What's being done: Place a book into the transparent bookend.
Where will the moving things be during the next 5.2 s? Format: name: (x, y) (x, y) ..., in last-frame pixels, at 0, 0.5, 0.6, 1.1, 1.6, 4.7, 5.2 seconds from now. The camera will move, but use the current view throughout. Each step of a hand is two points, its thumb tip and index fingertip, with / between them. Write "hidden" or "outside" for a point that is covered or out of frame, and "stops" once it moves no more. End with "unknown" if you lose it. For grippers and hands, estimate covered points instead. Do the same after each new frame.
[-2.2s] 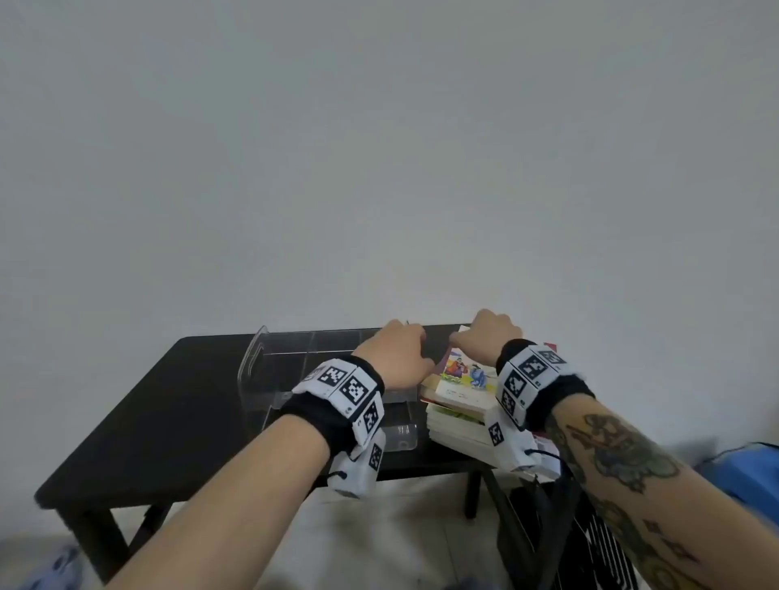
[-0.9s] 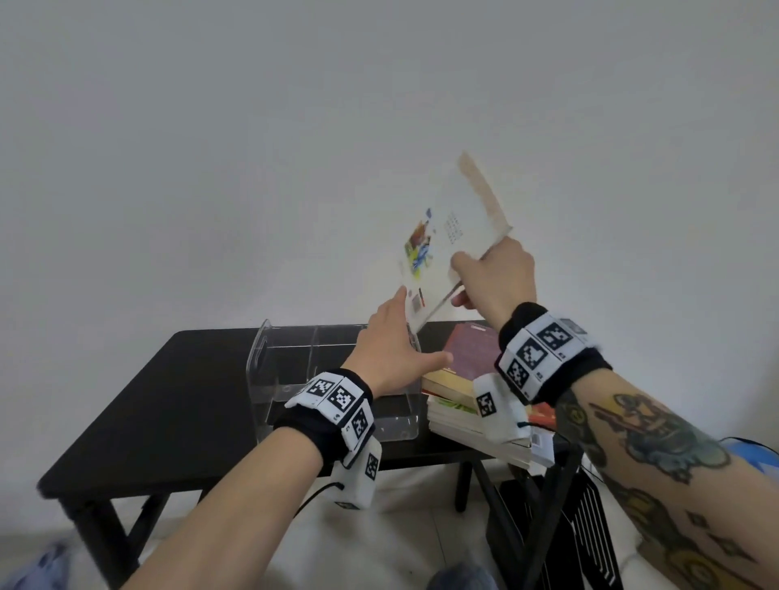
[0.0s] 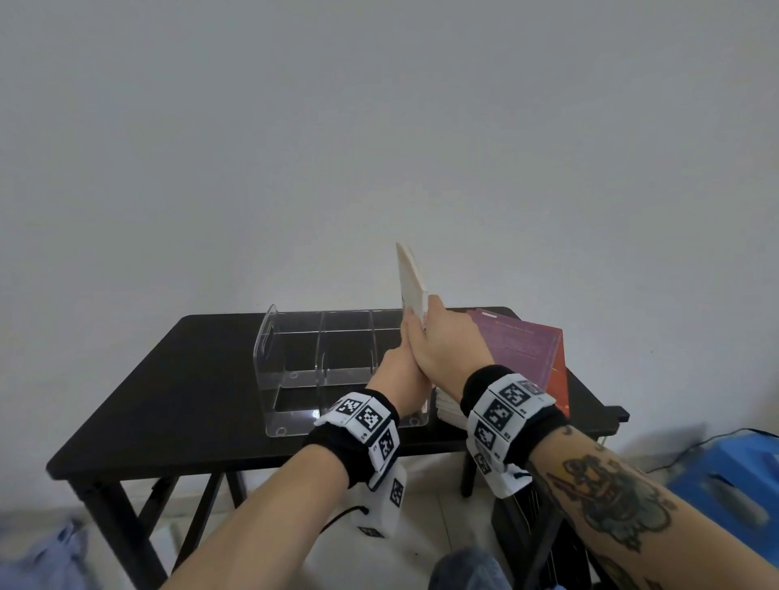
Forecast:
white illustrated book with peach border: (413, 296) (425, 320) (424, 319) (422, 323) (420, 321) hidden (437, 303)
thick purple book: (514, 349) (514, 349) (514, 349) (496, 355) (498, 353) (416, 301) (416, 315)
left hand: (419, 366)/(416, 336) (434, 386)/(413, 319) (434, 387)/(414, 320) (434, 395)/(420, 342) (434, 396)/(418, 347) unknown
right hand: (409, 312)/(421, 319) (456, 300)/(452, 330) (480, 297)/(471, 324) (494, 353)/(535, 363) (521, 368)/(537, 370) (401, 340)/(407, 336) (404, 348)/(428, 299)

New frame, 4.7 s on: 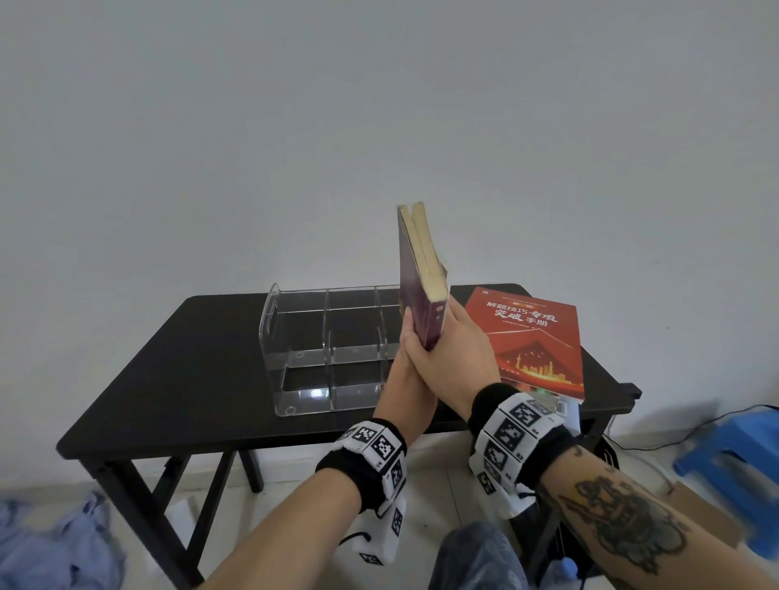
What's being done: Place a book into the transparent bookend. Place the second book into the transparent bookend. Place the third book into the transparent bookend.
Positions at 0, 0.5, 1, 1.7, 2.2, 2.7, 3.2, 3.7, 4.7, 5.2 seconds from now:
white illustrated book with peach border: hidden (445, 278) (438, 299) (434, 309) (434, 309) (430, 327) (432, 320) (436, 307) stops
thick purple book: (421, 275) (422, 290) (423, 284) (419, 294) (418, 296) (416, 321) (426, 292) stops
thin red booklet: (528, 341) (528, 341) (528, 341) (534, 335) (494, 208) (370, 66) (350, 187) (404, 260) (409, 275) (409, 275)
white illustrated book with lavender border: hidden hidden hidden hidden (514, 355) (514, 355) (514, 355) (514, 355) (518, 338) (508, 321)
right hand: (406, 317)/(413, 312) (410, 326)/(434, 274) (416, 325)/(452, 259) (450, 338)/(459, 342) (510, 209)/(516, 184) (408, 208)/(403, 220) (403, 294)/(410, 295) (405, 369)/(409, 350) (445, 356)/(453, 353) (473, 327)/(476, 333)

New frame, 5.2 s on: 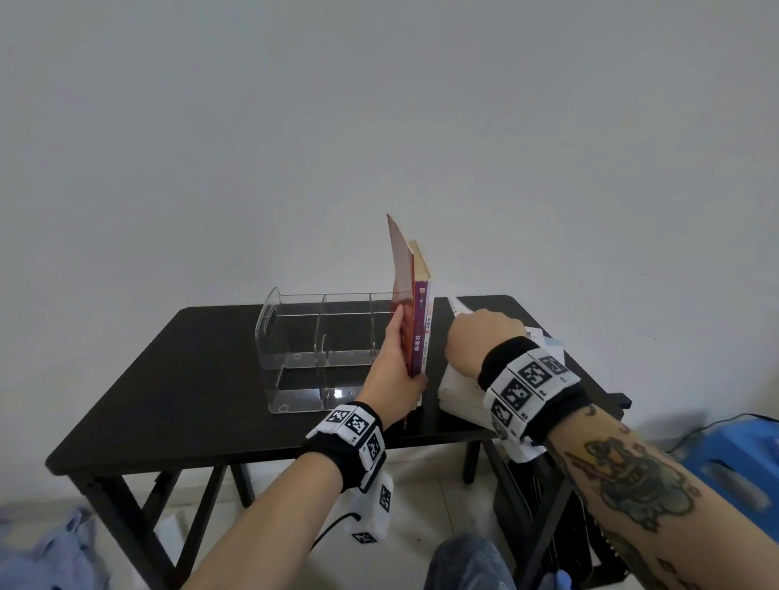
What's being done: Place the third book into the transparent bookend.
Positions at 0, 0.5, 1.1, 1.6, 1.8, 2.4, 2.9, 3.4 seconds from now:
thin red booklet: (403, 290) (402, 289) (413, 275) (406, 285) (406, 285) (406, 285) (410, 293) (408, 298)
white illustrated book with lavender border: (499, 336) (573, 66) (381, 226) (370, 273) (388, 280) (393, 294) (400, 308) (401, 312)
left hand: (424, 380)/(401, 307) (425, 377)/(402, 304) (409, 370)/(407, 370) (416, 359)/(380, 305) (404, 365)/(379, 307) (403, 370)/(395, 323) (413, 369)/(388, 301) (406, 389)/(379, 307)
right hand: (465, 340)/(469, 346) (471, 175)/(455, 224) (385, 310)/(393, 326) (379, 336)/(393, 340) (380, 338)/(394, 314) (380, 329)/(395, 295) (417, 353)/(423, 378) (435, 367)/(486, 366)

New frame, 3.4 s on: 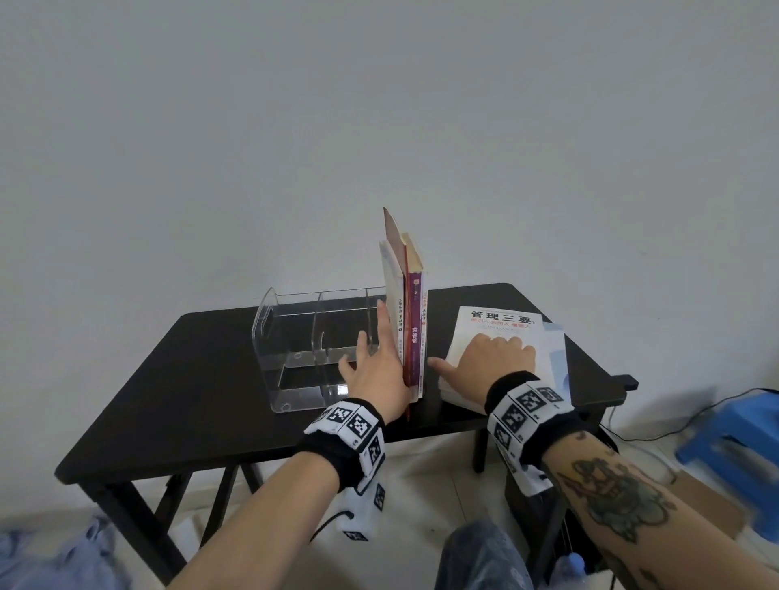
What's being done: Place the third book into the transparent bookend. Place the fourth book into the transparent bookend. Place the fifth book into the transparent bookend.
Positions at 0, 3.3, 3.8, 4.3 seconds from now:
white book with three dark figures: (499, 353) (383, 296) (387, 302) (389, 301)
left hand: (406, 381)/(375, 302) (390, 368)/(380, 326) (402, 370)/(385, 348) (400, 371)/(386, 343)
right hand: (434, 358)/(486, 354) (391, 354)/(399, 354) (456, 360)/(501, 355) (438, 376)/(462, 378)

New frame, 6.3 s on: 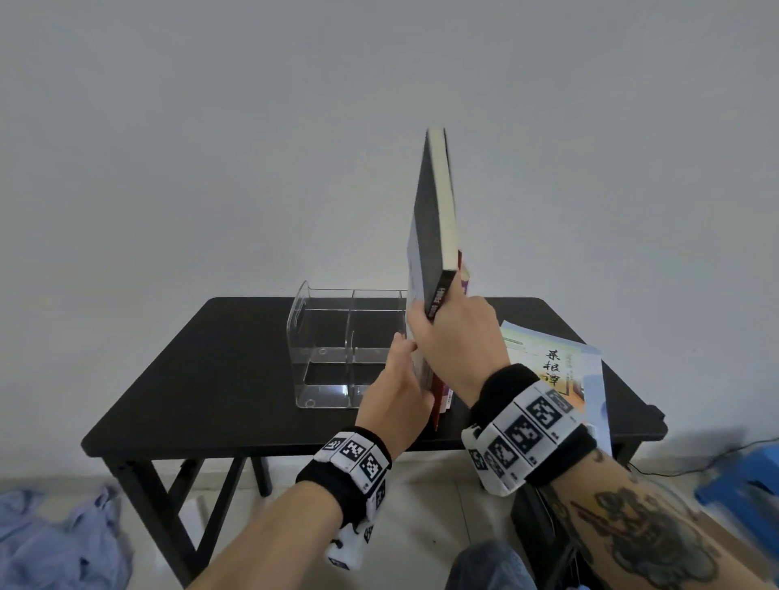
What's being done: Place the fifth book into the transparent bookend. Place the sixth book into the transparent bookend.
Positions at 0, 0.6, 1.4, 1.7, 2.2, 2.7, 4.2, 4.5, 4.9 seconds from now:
black and pale blue book: (433, 237) (416, 290) (418, 306) (420, 306) (418, 307) (417, 305) hidden hidden hidden
white illustrated book with green border: (545, 377) (545, 377) (545, 377) (543, 375) (518, 366) (521, 181) (408, 258) (409, 253) (400, 256)
left hand: (426, 382)/(411, 337) (417, 372)/(404, 340) (415, 376)/(411, 323) (420, 373)/(412, 324) (418, 379)/(413, 326) (418, 378)/(409, 325) (416, 368)/(402, 333) (423, 358)/(412, 332) (416, 356)/(410, 335)
right hand: (415, 300)/(429, 278) (422, 323)/(432, 273) (502, 330)/(507, 326) (462, 377)/(500, 387) (517, 335)/(524, 344) (546, 233)/(560, 226) (391, 308)/(439, 241) (389, 296)/(430, 229) (401, 297)/(409, 233)

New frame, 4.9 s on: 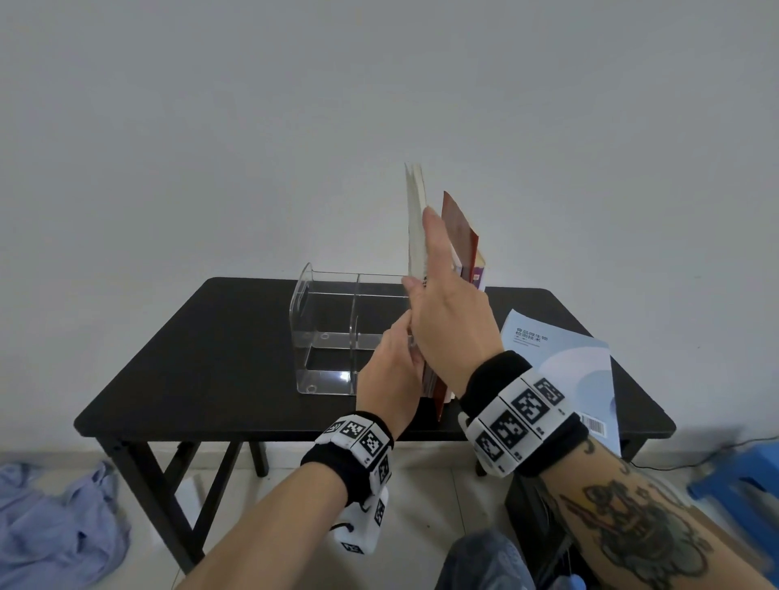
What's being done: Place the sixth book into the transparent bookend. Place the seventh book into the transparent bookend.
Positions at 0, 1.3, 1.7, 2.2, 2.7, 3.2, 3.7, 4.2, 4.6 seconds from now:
white illustrated book with green border: (416, 237) (423, 290) (427, 285) (431, 284) (432, 282) (435, 264) stops
large light blue book: (564, 375) (564, 375) (548, 373) (551, 371) (598, 203) (483, 44) (419, 227) (416, 261) (416, 266)
left hand: (423, 345)/(416, 323) (429, 339)/(420, 308) (434, 336)/(420, 327) (438, 345)/(427, 326) (439, 363)/(422, 332) (415, 353)/(387, 304) (461, 367)/(427, 299) (431, 366)/(413, 330) (426, 363)/(408, 324)
right hand: (411, 283)/(422, 214) (467, 360)/(480, 362) (552, 371)/(592, 374) (581, 371)/(590, 382) (590, 194)/(611, 192) (499, 90)/(532, 85) (424, 268)/(437, 244) (398, 308)/(417, 306) (404, 317)/(418, 318)

